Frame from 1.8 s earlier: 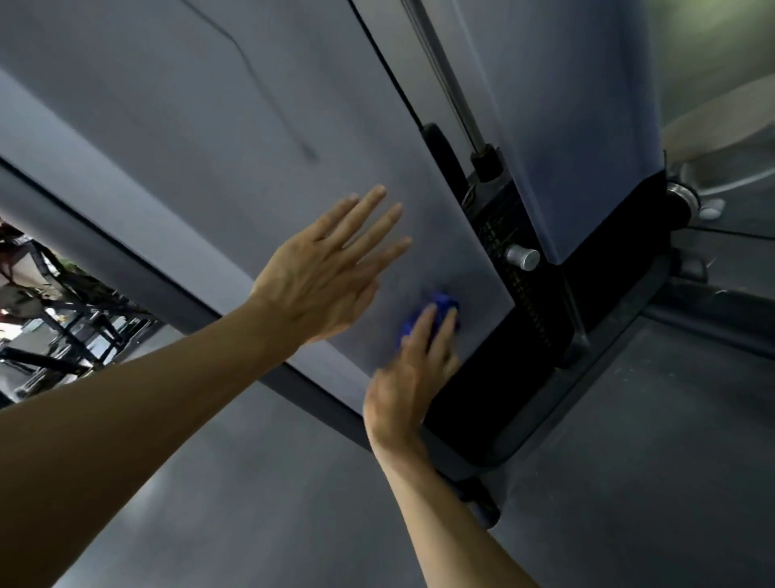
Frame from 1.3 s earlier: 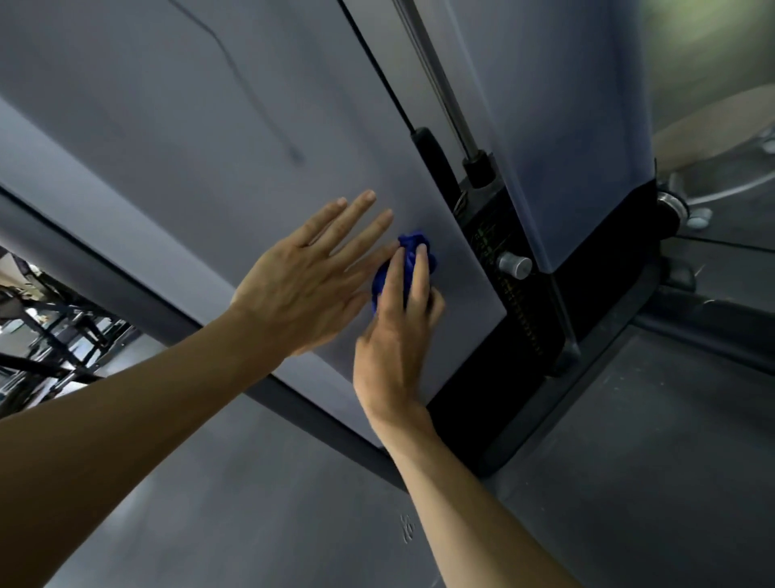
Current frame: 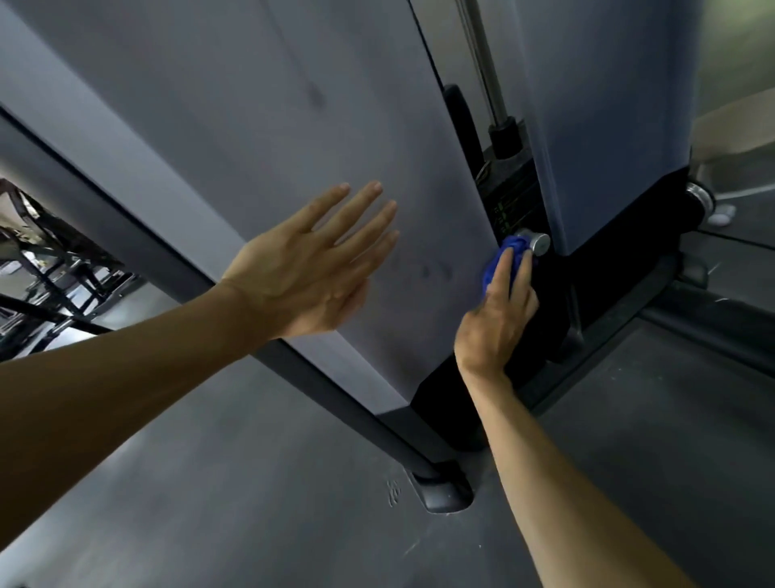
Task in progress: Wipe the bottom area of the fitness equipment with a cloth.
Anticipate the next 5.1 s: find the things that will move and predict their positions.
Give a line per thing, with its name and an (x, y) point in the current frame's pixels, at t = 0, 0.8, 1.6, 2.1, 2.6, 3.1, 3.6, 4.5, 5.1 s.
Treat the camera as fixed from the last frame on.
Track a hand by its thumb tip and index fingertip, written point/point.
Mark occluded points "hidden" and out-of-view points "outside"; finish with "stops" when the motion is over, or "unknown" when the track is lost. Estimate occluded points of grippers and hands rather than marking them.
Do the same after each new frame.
blue cloth: (506, 261) (438, 245) (412, 372) (420, 398) (431, 404) (458, 418) (466, 382) (481, 335) (517, 320)
left hand: (373, 275)/(398, 216) (340, 277)/(361, 208) (336, 343)/(359, 285) (345, 368)/(381, 335) (377, 369)/(406, 333) (413, 358)/(450, 321) (409, 359)/(445, 318) (453, 350)/(489, 304) (455, 349)/(489, 301)
right hand: (500, 310)/(515, 261) (451, 305)/(439, 234) (403, 415)/(411, 364) (411, 426)/(421, 383) (421, 437)/(435, 391) (441, 440)/(465, 411) (442, 393)/(442, 377) (465, 358)/(490, 329) (505, 347)/(541, 307)

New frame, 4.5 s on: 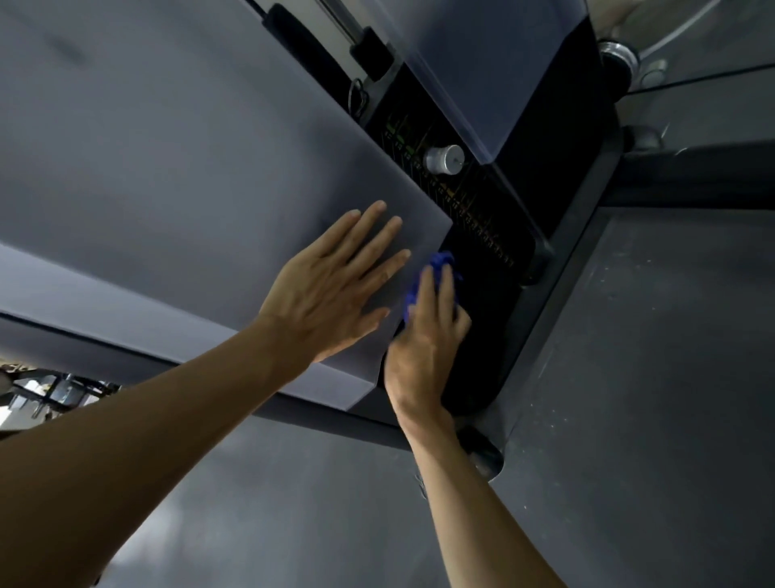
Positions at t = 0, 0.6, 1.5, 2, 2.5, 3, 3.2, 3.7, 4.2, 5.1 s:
blue cloth: (431, 280) (466, 251) (426, 335) (421, 362) (430, 362) (440, 367) (501, 274) (417, 378) (465, 400) (509, 268)
left hand: (396, 306)/(415, 238) (397, 304)/(413, 235) (405, 337)/(424, 257) (406, 345)/(425, 259) (408, 342)/(436, 284) (408, 347)/(436, 284) (409, 344)/(437, 281) (407, 345)/(436, 282) (407, 360)/(426, 303) (383, 251)/(401, 186)
right hand: (424, 313)/(437, 270) (467, 285)/(484, 226) (416, 368)/(429, 324) (415, 411)/(420, 353) (425, 405)/(429, 355) (437, 398)/(443, 357) (496, 308)/(501, 270) (412, 411)/(412, 372) (467, 444)/(461, 394) (507, 283)/(526, 245)

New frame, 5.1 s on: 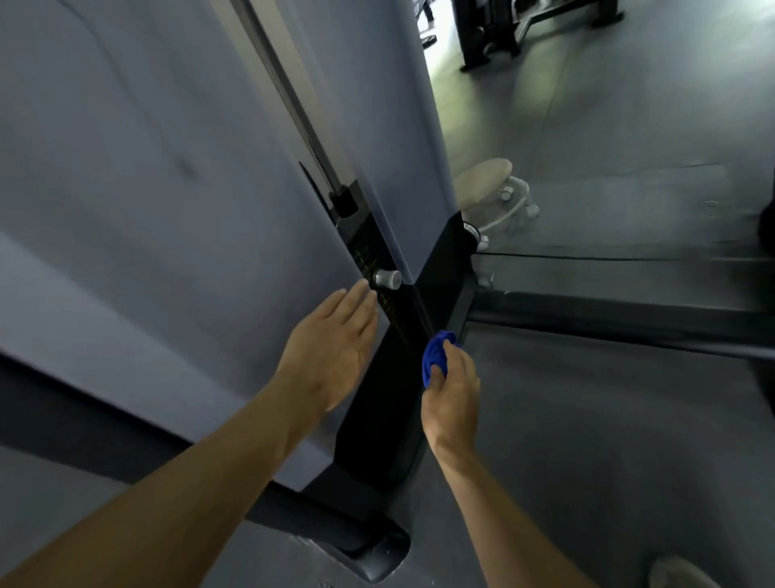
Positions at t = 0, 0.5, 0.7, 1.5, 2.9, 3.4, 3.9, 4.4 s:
blue cloth: (437, 356) (442, 268) (425, 247) (452, 302) (462, 265) (422, 273) (437, 266) (453, 266)
left hand: (368, 338)/(383, 294) (412, 249)/(437, 211) (411, 256)/(442, 214) (413, 274)/(440, 229) (423, 268)/(442, 211) (417, 272)/(436, 215) (419, 280)/(441, 224) (424, 279)/(445, 222)
right hand: (437, 367)/(447, 341) (445, 272)/(457, 256) (426, 253)/(437, 236) (442, 315)/(454, 292) (456, 286)/(466, 257) (415, 294)/(425, 261) (432, 289)/(441, 256) (448, 287)/(457, 258)

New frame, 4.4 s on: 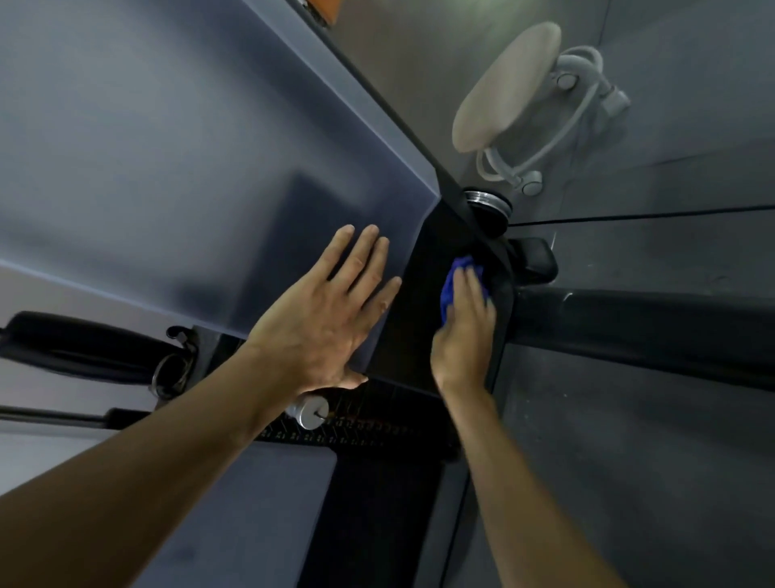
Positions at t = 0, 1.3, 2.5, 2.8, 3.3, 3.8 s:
blue cloth: (461, 286) (459, 365) (372, 300) (277, 229) (343, 222) (388, 217)
left hand: (386, 370)/(401, 259) (386, 376)/(402, 264) (212, 311)/(169, 126) (207, 312)/(157, 120) (203, 310)/(148, 114) (206, 307)/(152, 121)
right hand: (459, 323)/(466, 272) (454, 391)/(468, 347) (357, 334)/(381, 275) (290, 288)/(271, 210) (352, 264)/(342, 193) (390, 245)/(386, 194)

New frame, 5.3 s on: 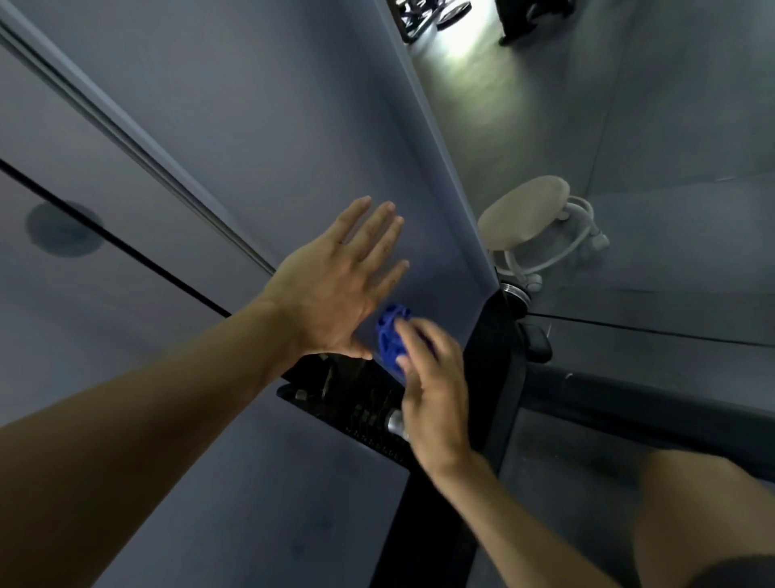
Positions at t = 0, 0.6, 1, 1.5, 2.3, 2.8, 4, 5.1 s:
blue cloth: (395, 336) (436, 286) (417, 331) (418, 348) (462, 349) (462, 340) (353, 243) (289, 97)
left hand: (390, 352)/(413, 245) (396, 352)/(423, 248) (398, 353)/(420, 248) (400, 354)/(421, 248) (400, 353)/(422, 246) (392, 354)/(417, 251) (232, 211)/(237, 19) (263, 234)/(264, 33)
right hand: (406, 352)/(403, 319) (444, 295)/(440, 269) (428, 352)/(420, 312) (435, 373)/(420, 333) (460, 368)/(461, 340) (453, 346)/(452, 328) (342, 255)/(361, 218) (285, 138)/(296, 65)

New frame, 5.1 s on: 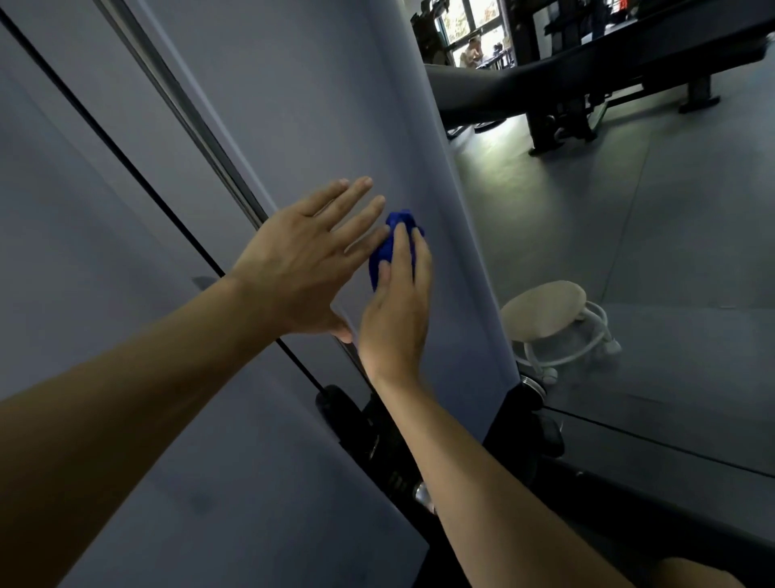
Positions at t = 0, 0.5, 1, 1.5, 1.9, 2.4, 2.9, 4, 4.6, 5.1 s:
blue cloth: (395, 246) (431, 265) (452, 266) (405, 375) (425, 335) (393, 337) (370, 312) (390, 231) (266, 91) (291, 111)
left hand: (364, 333)/(392, 215) (365, 333)/(390, 216) (366, 329)/(387, 212) (366, 331)/(387, 212) (365, 331)/(387, 214) (364, 328)/(386, 213) (369, 329)/(387, 214) (315, 266)/(354, 179) (237, 155)/outside (255, 178)/(293, 41)
right hand: (387, 270)/(403, 228) (425, 294)/(441, 247) (451, 295)/(453, 249) (414, 404)/(396, 370) (420, 365)/(415, 327) (404, 374)/(390, 324) (382, 352)/(369, 296) (406, 258)/(387, 213) (256, 106)/(296, 55) (277, 134)/(311, 82)

